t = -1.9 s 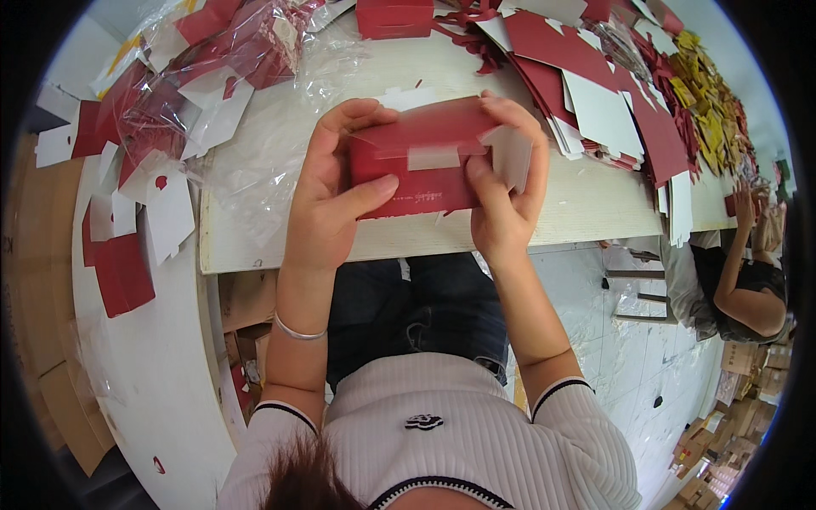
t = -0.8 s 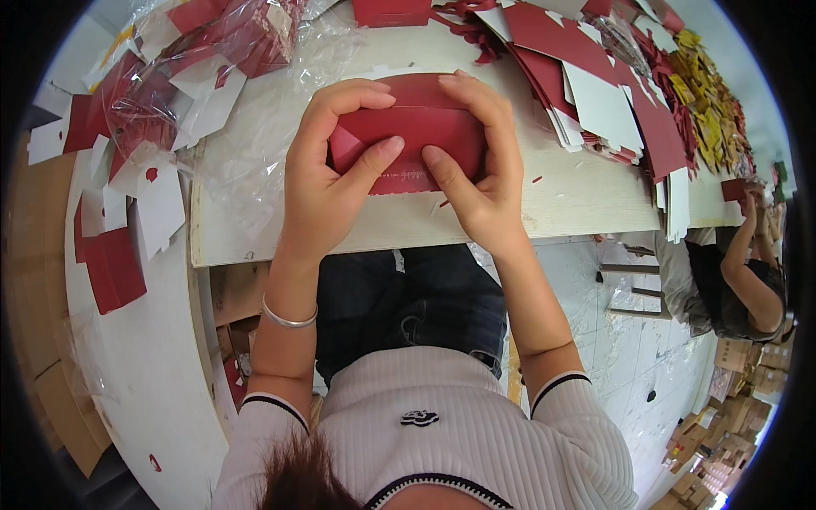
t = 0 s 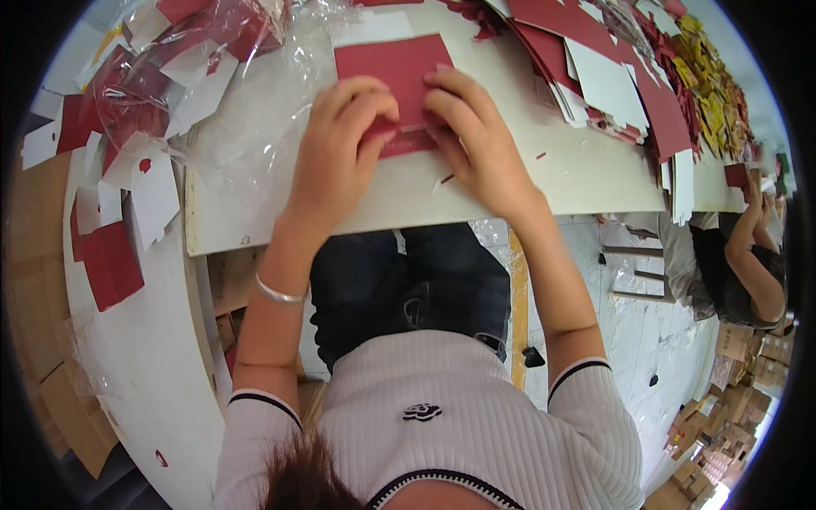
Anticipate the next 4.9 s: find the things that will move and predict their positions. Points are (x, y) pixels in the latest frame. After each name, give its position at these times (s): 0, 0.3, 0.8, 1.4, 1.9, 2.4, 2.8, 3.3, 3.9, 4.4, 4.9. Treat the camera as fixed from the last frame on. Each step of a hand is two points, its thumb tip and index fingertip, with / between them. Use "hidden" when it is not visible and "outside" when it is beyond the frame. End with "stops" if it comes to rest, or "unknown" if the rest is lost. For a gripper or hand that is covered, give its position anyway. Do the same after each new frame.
red gift box with floral lid: (398, 92) (399, 83) (405, 68) (457, 130) (447, 131) (463, 139) (393, 119) (404, 92) (415, 160) stops
red ribbon handle strip: hidden hidden hidden hidden hidden hidden hidden outside outside (430, 113) (433, 109)
left hand: (385, 131)/(386, 116) (388, 116)/(390, 94) (339, 39)/(355, 40) (428, 200)/(370, 94) (439, 225)/(394, 134) (438, 226)/(402, 135) (384, 210)/(328, 119) (410, 173)/(335, 65) (338, 171)/(342, 103) (417, 137)/(416, 112) (386, 102)/(394, 83)
right hand: (441, 131)/(425, 101) (441, 117)/(419, 86) (453, 92)/(446, 54) (521, 159)/(505, 140) (439, 166)/(426, 141) (462, 186)/(459, 176) (508, 65)/(489, 77) (474, 31)/(476, 27) outside (469, 127)/(448, 81) (504, 147)/(479, 158)

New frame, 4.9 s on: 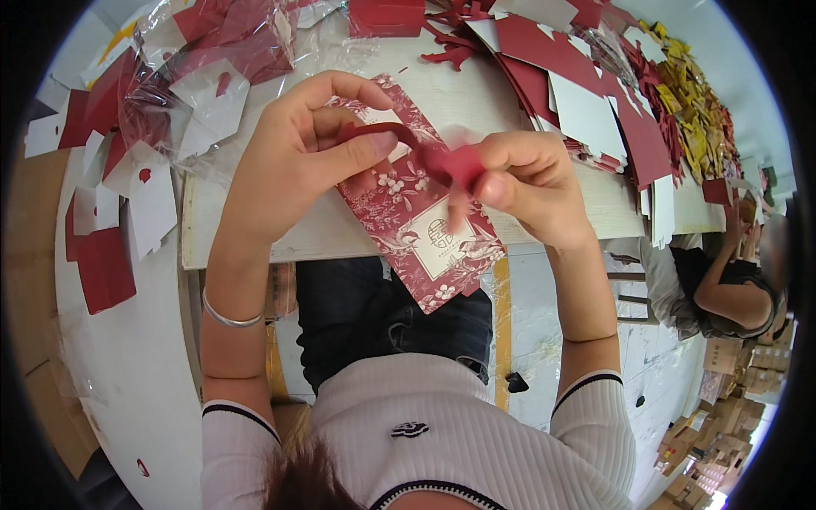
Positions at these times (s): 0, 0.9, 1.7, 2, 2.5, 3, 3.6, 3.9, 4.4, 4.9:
red gift box with floral lid: (403, 191) (403, 191) (403, 191) (403, 191) (404, 176) (412, 193) (412, 192) (411, 200) (424, 223) (427, 227)
red ribbon handle strip: (423, 148) (433, 166) (444, 181) (473, 196) (428, 215) (444, 219) (442, 222) (441, 221) (470, 201) (468, 201)
left hand: (382, 139)/(389, 121) (412, 157)/(417, 144) (429, 164)/(418, 121) (384, 266)/(389, 260) (412, 241)/(407, 218) (419, 247)/(421, 239) (425, 254)/(422, 243) (427, 253)/(421, 245) (385, 257)/(423, 213) (403, 219)/(432, 216)
right hand: (483, 184)/(461, 193) (441, 178)/(460, 173) (457, 181)/(443, 151) (473, 189)/(460, 176) (441, 233)/(424, 220) (461, 230)/(453, 214) (459, 230)/(451, 216) (454, 230)/(449, 214) (460, 212)/(450, 200) (448, 212)/(444, 205)

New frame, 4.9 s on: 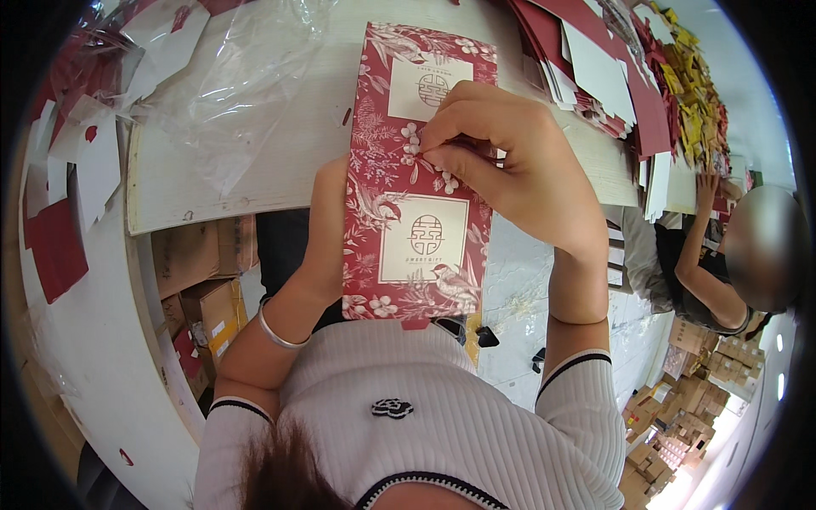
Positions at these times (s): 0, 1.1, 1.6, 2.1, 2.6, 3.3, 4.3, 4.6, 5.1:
red gift box with floral lid: (416, 172) (442, 104) outside hidden hidden hidden hidden hidden hidden
red ribbon handle strip: (469, 144) (389, 87) hidden hidden hidden hidden hidden hidden hidden
red gift box with floral lid: (576, 28) (576, 28) (576, 28) (564, 31) (646, 14) (608, 106) (417, 17) (479, 34) (645, 23)
left hand: (384, 161)/(419, 159) (340, 111)/(347, 74) (170, 40)/(250, 4) (354, 109)/(374, 93) (457, 81)/outside (436, 235)/outside outside outside/(438, 19) unknown
right hand: (443, 156)/(439, 146) (598, 39)/outside (634, 5)/outside (545, 11)/(559, 6) outside outside (458, 167)/outside (550, 45)/outside (658, 90)/outside

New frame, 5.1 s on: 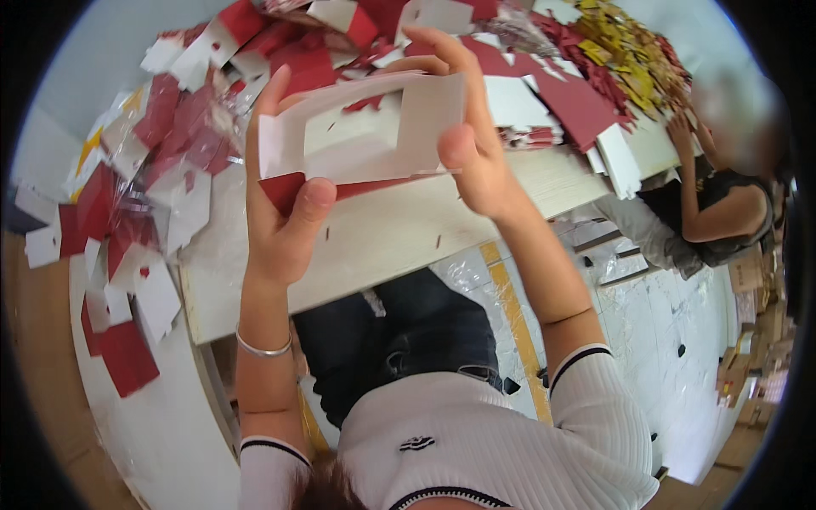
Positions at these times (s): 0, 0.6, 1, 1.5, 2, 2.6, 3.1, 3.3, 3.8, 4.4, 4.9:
red gift box with floral lid: (363, 138) (397, 174) (366, 187) (367, 184) (370, 181) (348, 168) (340, 187) (306, 190) stops
red ribbon handle strip: hidden hidden hidden hidden hidden hidden hidden hidden (373, 61) (426, 205) (434, 229)
left hand: (335, 185)/(278, 73) (336, 186)/(311, 96) (326, 188)/(312, 142) (327, 214)/(337, 176) (350, 180)/(353, 142) (310, 182)/(317, 143) (362, 251)/(289, 190) (326, 280)/(246, 207) (189, 249)/(278, 306) (380, 198)/(447, 202) (422, 238)/(426, 194)
right hand: (426, 143)/(411, 40) (422, 178)/(432, 76) (427, 200)/(391, 119) (416, 157)/(393, 141) (393, 169)/(379, 134) (384, 210)/(368, 201) (389, 246)/(383, 161) (418, 108)/(417, 76) (373, 56)/(375, 52) (496, 199)/(462, 208) (449, 238)/(448, 236)

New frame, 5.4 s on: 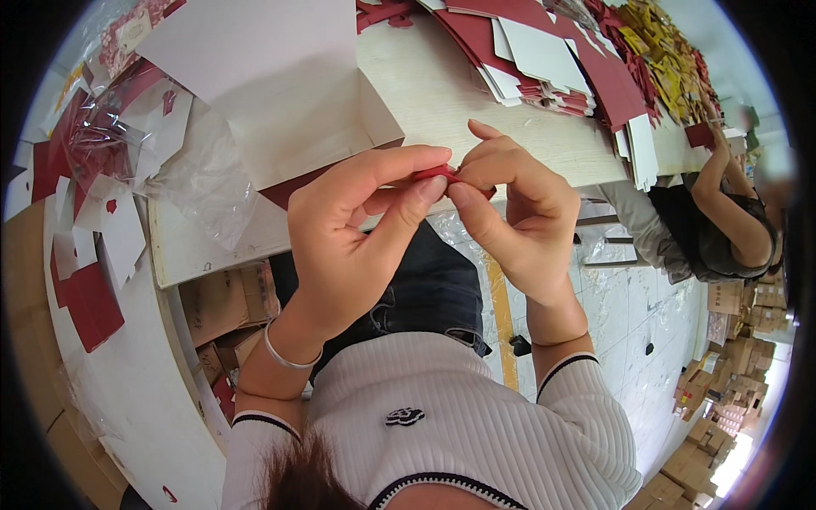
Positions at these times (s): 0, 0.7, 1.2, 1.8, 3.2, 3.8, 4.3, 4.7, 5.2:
red gift box with floral lid: (296, 108) (296, 108) (320, 140) (359, 164) (384, 172) (401, 187) (389, 187) (390, 188) (395, 193)
red ribbon handle strip: (441, 175) outside (414, 225) (379, 199) (395, 201) (444, 174) (428, 141) stops
left hand: (432, 184)/(439, 156) (163, 120)/(298, 99) (314, 242)/(312, 172) (364, 204)/(371, 180) (396, 217)/(394, 205) (357, 189)/(400, 189) (371, 181)/(388, 180) (383, 182)/(392, 183) (387, 179)/(388, 173)
right hand: (453, 195)/(465, 190) outside (419, 220)/(417, 201) (401, 235)/(391, 210) (440, 224)/(412, 192) (427, 181)/(417, 172) (407, 166)/(399, 152) (403, 164)/(392, 154) (406, 165)/(413, 155)

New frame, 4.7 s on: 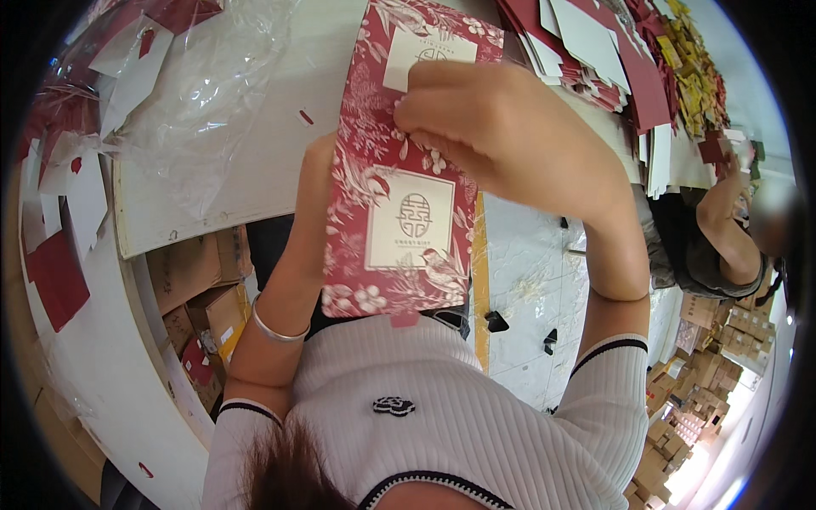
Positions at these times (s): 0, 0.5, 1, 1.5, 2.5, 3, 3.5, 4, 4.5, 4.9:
red gift box with floral lid: (402, 156) (409, 162) (454, 183) (372, 75) hidden hidden hidden hidden hidden hidden
red ribbon handle strip: (463, 108) (469, 108) (490, 111) (328, 56) hidden hidden hidden hidden hidden hidden
red gift box with floral lid: (571, 15) (571, 15) (571, 15) (571, 15) (571, 15) (571, 15) outside outside hidden outside
left hand: (395, 147)/(404, 149) (401, 145)/(401, 138) (349, 142)/(329, 82) (227, 70)/(253, 34) (300, 81)/(325, 85) (328, 93)/(348, 95) (321, 100)/(343, 104) (317, 103)/(336, 106) (299, 101)/(322, 80) (240, 78)/(256, 37)
right hand: (425, 129)/(414, 115) (432, 132)/(442, 121) (444, 142)/(418, 126) (506, 255)/(460, 21) outside outside outside outside outside (468, 27)/outside

